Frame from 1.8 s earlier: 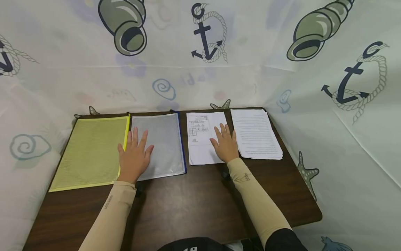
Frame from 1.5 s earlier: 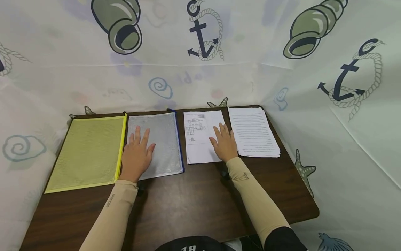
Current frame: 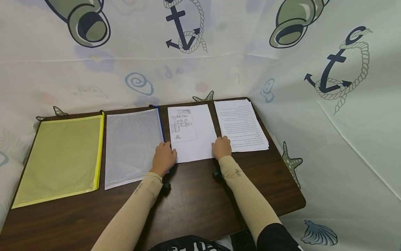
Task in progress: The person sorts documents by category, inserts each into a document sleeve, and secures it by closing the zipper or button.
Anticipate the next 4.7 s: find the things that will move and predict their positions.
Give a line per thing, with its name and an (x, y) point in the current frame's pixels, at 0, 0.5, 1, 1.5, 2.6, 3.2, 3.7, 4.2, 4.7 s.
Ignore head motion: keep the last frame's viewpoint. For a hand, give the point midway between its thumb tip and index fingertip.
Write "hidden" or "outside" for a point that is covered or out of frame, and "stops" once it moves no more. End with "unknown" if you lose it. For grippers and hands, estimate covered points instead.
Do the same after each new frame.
left hand: (167, 146) (169, 148) (169, 148) (168, 147) (169, 146) (167, 146) (167, 146) (166, 145) (159, 146)

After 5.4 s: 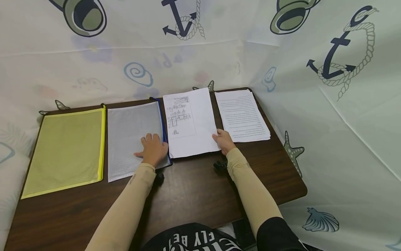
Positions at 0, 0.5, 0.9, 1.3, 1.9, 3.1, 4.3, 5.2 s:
white paper stack with diagram: (190, 123) (189, 120) (186, 120) (188, 127) (184, 127) (182, 127) stops
left hand: (156, 140) (156, 142) (156, 141) (156, 141) (155, 141) (155, 137) (155, 134) (154, 131)
right hand: (207, 132) (205, 130) (204, 131) (203, 134) (200, 131) (198, 131) stops

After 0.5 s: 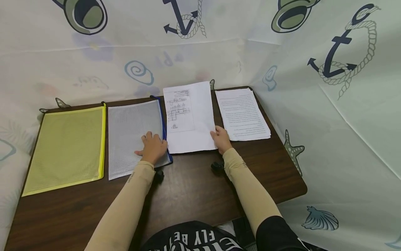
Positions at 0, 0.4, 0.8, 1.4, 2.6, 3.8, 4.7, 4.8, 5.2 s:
white paper stack with diagram: (189, 119) (187, 119) (188, 126) (185, 126) (182, 126) (182, 126) (182, 126) stops
left hand: (156, 140) (156, 140) (156, 140) (156, 140) (155, 135) (156, 133) (154, 130) stops
right hand: (205, 129) (204, 130) (203, 133) (200, 129) (198, 130) stops

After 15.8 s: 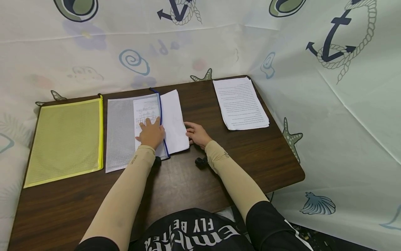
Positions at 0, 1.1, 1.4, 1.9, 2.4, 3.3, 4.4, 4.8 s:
white paper stack with diagram: (160, 123) (159, 123) (157, 123) (157, 124) (155, 124) (154, 124) stops
right hand: (179, 128) (178, 128) (176, 129) (177, 129) (175, 128) (173, 129) (171, 128) (170, 128)

